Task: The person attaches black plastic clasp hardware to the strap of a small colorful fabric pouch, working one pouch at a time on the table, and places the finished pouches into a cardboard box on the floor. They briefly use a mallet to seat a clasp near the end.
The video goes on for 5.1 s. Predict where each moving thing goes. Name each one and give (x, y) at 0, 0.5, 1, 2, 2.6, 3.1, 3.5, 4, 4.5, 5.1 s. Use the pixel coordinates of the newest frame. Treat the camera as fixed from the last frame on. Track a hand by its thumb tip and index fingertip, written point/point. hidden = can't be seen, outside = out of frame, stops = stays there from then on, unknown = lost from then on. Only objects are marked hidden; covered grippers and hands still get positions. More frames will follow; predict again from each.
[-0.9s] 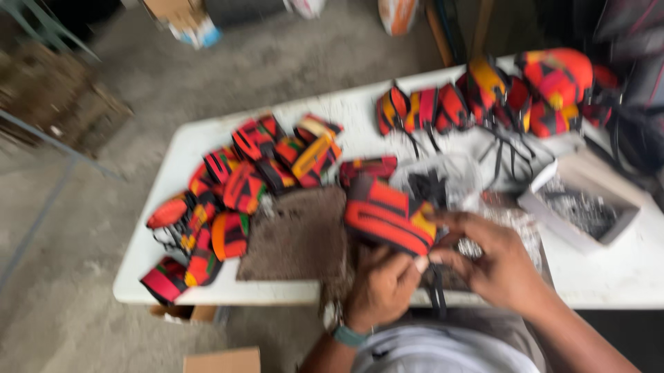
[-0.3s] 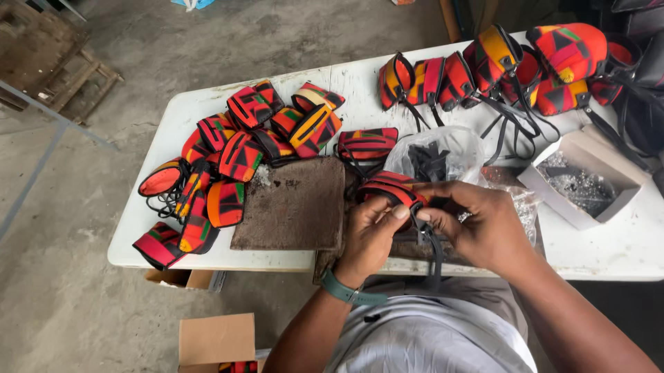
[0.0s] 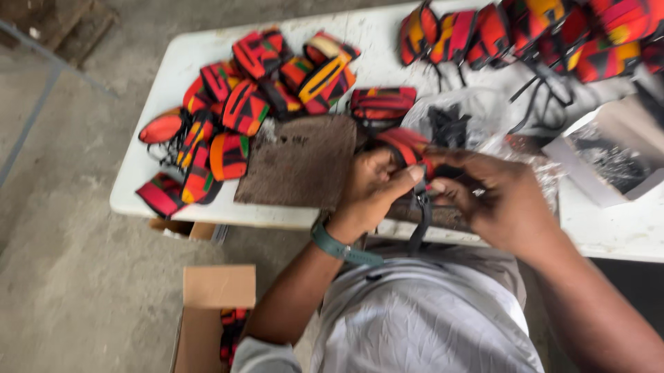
colorful fabric pouch with black strap: (405, 153) (354, 251) (370, 281) (349, 251) (351, 248) (352, 248) (360, 250) (364, 249) (359, 255) (368, 248)
metal punch rod: hidden (364, 147) (364, 147) (364, 147) (363, 141) (362, 136) (340, 226) (345, 228) (343, 228) (359, 233)
left hand: (418, 171)/(421, 169) (333, 261)/(348, 253) (366, 268)/(379, 270) (358, 237)/(332, 231) (389, 147)/(364, 139) (372, 151)/(367, 145) (353, 228)/(349, 224) (354, 234)/(350, 225) (354, 233)/(351, 226) (363, 240)/(359, 227)
right hand: (436, 189)/(436, 160) (430, 219)/(426, 194) (400, 330)/(382, 288) (370, 270)/(356, 245) (364, 268)/(358, 239) (363, 265)/(355, 233) (370, 269)/(361, 239) (387, 253)/(393, 226) (372, 273)/(365, 244) (413, 190)/(425, 178)

